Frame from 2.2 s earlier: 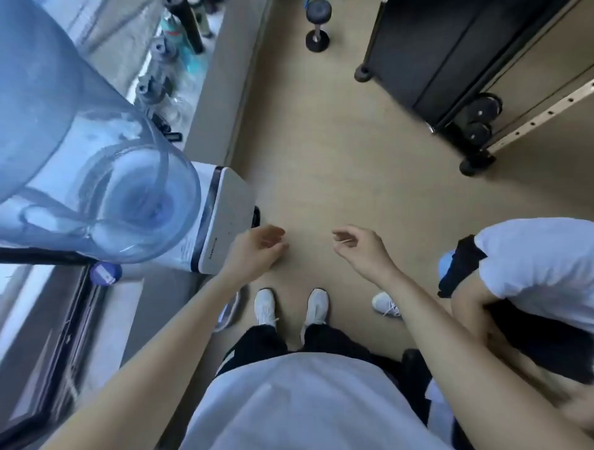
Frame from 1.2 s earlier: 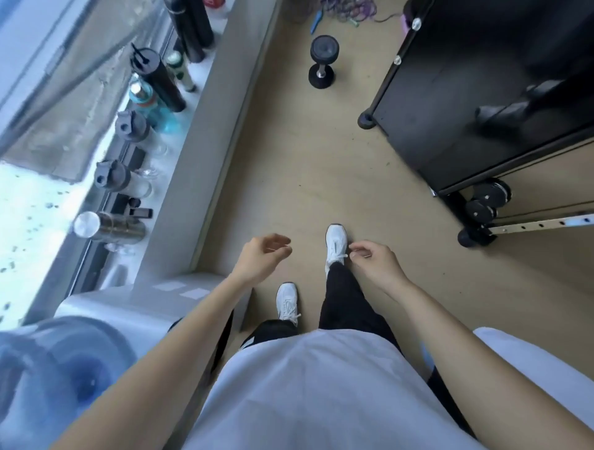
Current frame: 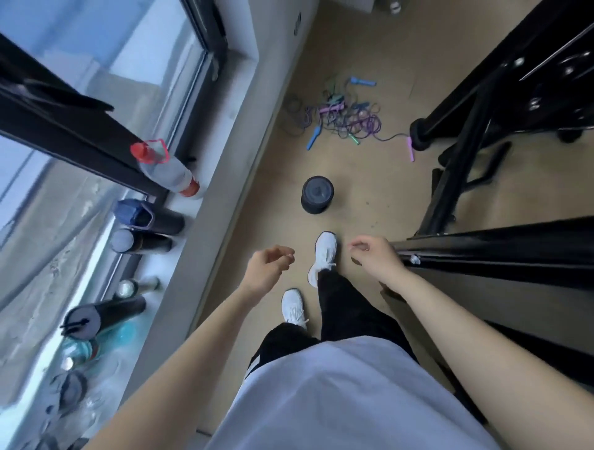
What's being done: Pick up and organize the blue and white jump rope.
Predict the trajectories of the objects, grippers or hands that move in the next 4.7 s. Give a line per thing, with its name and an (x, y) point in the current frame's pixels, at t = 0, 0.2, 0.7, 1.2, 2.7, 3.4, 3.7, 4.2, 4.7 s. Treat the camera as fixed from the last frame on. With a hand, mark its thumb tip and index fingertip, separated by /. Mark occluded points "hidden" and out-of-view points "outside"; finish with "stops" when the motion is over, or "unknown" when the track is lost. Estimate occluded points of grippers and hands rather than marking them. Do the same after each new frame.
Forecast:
blue and white jump rope: (320, 115) (320, 115) (320, 115) (320, 115) (331, 105) (343, 54) (360, 19) outside (352, 0)
left hand: (288, 260)/(294, 257) (299, 191)/(304, 191) (316, 82)/(320, 85) (338, 62)/(340, 62) (332, 94)/(331, 94) (337, 54)/(339, 53) (342, 55)/(342, 59) outside outside
right hand: (352, 249)/(346, 248) (352, 193)/(348, 195) (364, 105)/(360, 108) (379, 56)/(374, 58) (328, 102)/(326, 102) (349, 55)/(349, 54) (370, 19)/(368, 17) (421, 3)/(418, 3) (383, 18)/(378, 25)

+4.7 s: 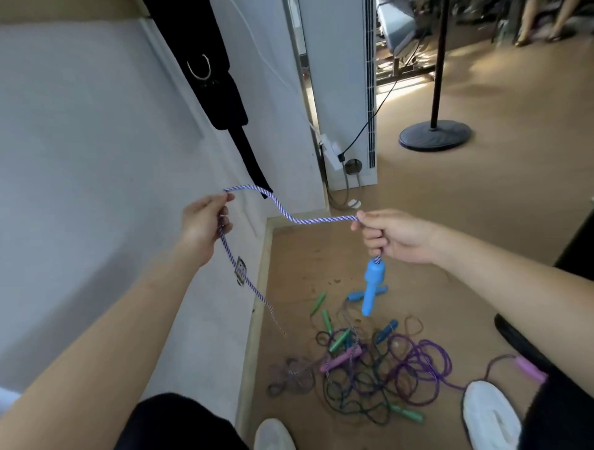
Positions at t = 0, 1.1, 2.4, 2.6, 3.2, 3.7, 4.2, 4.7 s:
blue and white jump rope: (290, 217) (300, 234) (308, 265) (318, 262) (351, 202) (368, 214) (322, 260) (321, 253)
left hand: (225, 195)/(233, 199) (223, 261)/(225, 263) (289, 232)/(290, 241) (292, 240)/(291, 248) (245, 262)/(249, 267) (267, 270)/(265, 275) (298, 242)/(299, 249) (289, 243)/(290, 257)
right hand: (356, 216)/(352, 230) (361, 228)/(361, 239) (305, 248)/(298, 258) (312, 236)/(315, 248) (369, 179)/(368, 185) (367, 193)/(359, 194) (318, 242)/(310, 248) (316, 229)/(318, 239)

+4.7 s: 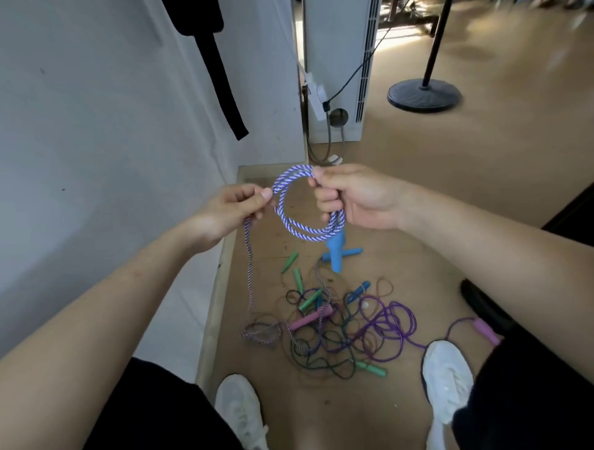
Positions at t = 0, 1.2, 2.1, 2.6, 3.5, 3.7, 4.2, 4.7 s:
blue and white jump rope: (308, 206) (354, 189) (310, 222) (356, 157) (347, 174) (318, 191) (302, 220) (333, 163)
left hand: (274, 190)/(273, 207) (297, 218)/(298, 228) (252, 176)/(259, 189) (234, 196)/(240, 208) (262, 193)/(255, 207) (278, 187)/(274, 196) (271, 174)/(269, 183) (252, 175)/(257, 211)
right hand: (311, 174)/(312, 186) (353, 169)/(347, 173) (308, 200)/(303, 210) (377, 125)/(378, 131) (350, 146)/(345, 157) (318, 169)/(315, 182) (292, 204)/(286, 214) (341, 134)/(340, 142)

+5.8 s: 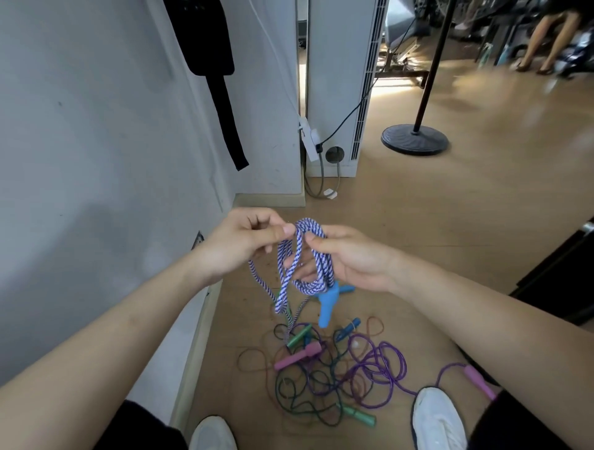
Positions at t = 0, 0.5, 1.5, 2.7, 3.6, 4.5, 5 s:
blue and white jump rope: (306, 260) (306, 266) (360, 223) (300, 252) (359, 208) (300, 277) (284, 266)
left hand: (294, 228)/(291, 238) (275, 215)/(263, 229) (242, 236)/(235, 247) (259, 210)/(257, 227) (272, 255)/(265, 262) (290, 286)/(299, 257) (265, 252)/(269, 251)
right hand: (303, 238)/(289, 246) (296, 247)/(295, 255) (357, 197)/(358, 200) (300, 239)/(304, 244) (354, 187)/(350, 189) (301, 286)/(295, 284) (298, 283)/(299, 276)

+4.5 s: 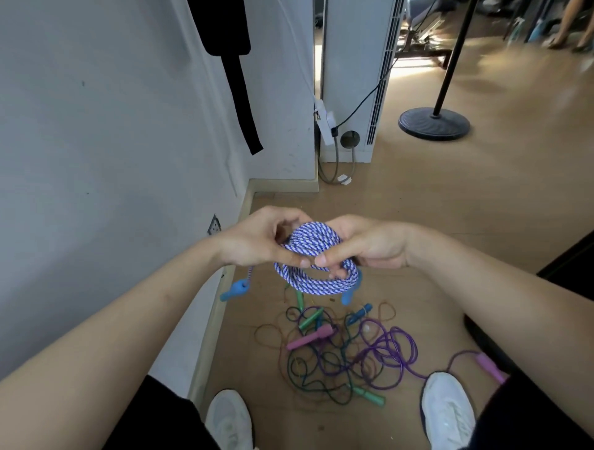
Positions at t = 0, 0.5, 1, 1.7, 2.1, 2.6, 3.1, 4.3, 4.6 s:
blue and white jump rope: (316, 258) (300, 247) (298, 242) (300, 242) (305, 252) (302, 250) (309, 254) (317, 242) (322, 241)
left hand: (306, 266)/(315, 238) (282, 234)/(285, 232) (304, 193)/(295, 195) (308, 204)/(304, 199) (315, 212)/(313, 213) (312, 215)/(311, 212) (320, 222)/(316, 219) (320, 240)/(319, 229) (316, 224)/(326, 234)
right hand: (318, 267)/(311, 265) (314, 264)/(315, 257) (307, 265)/(306, 254) (303, 264)/(301, 250) (305, 235)/(285, 244) (298, 278)/(305, 281) (298, 261)/(303, 273) (313, 258)/(332, 257) (327, 244)/(336, 249)

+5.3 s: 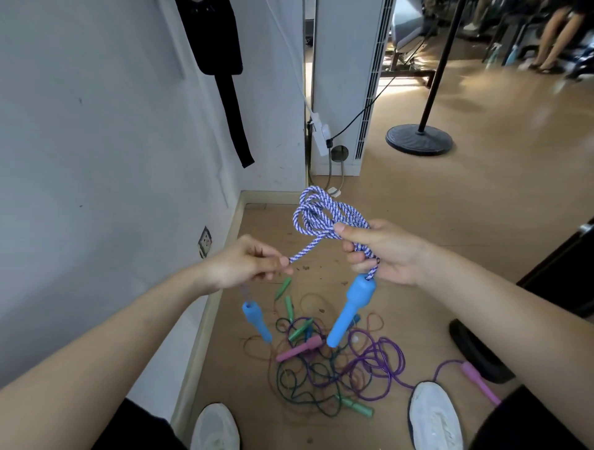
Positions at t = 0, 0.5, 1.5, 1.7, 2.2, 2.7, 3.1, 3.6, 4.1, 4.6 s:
blue and white jump rope: (329, 223) (321, 311) (347, 205) (353, 199) (342, 278) (337, 302) (332, 266) (317, 273) (324, 270) (325, 271)
left hand: (287, 261)/(292, 271) (302, 277)/(277, 284) (311, 257)/(315, 260) (308, 262)/(313, 269) (307, 271)/(282, 282) (315, 264)/(308, 271) (305, 253)/(306, 248) (303, 278)/(300, 271) (309, 261)/(305, 264) (311, 264)/(305, 260)
right hand: (334, 227)/(347, 235) (341, 321)/(356, 313) (352, 200)/(361, 215) (361, 193)/(367, 205) (361, 272)/(348, 279) (340, 300)/(358, 299) (336, 264)/(332, 265) (319, 283)/(336, 282) (326, 280)/(324, 275) (325, 274)/(320, 269)

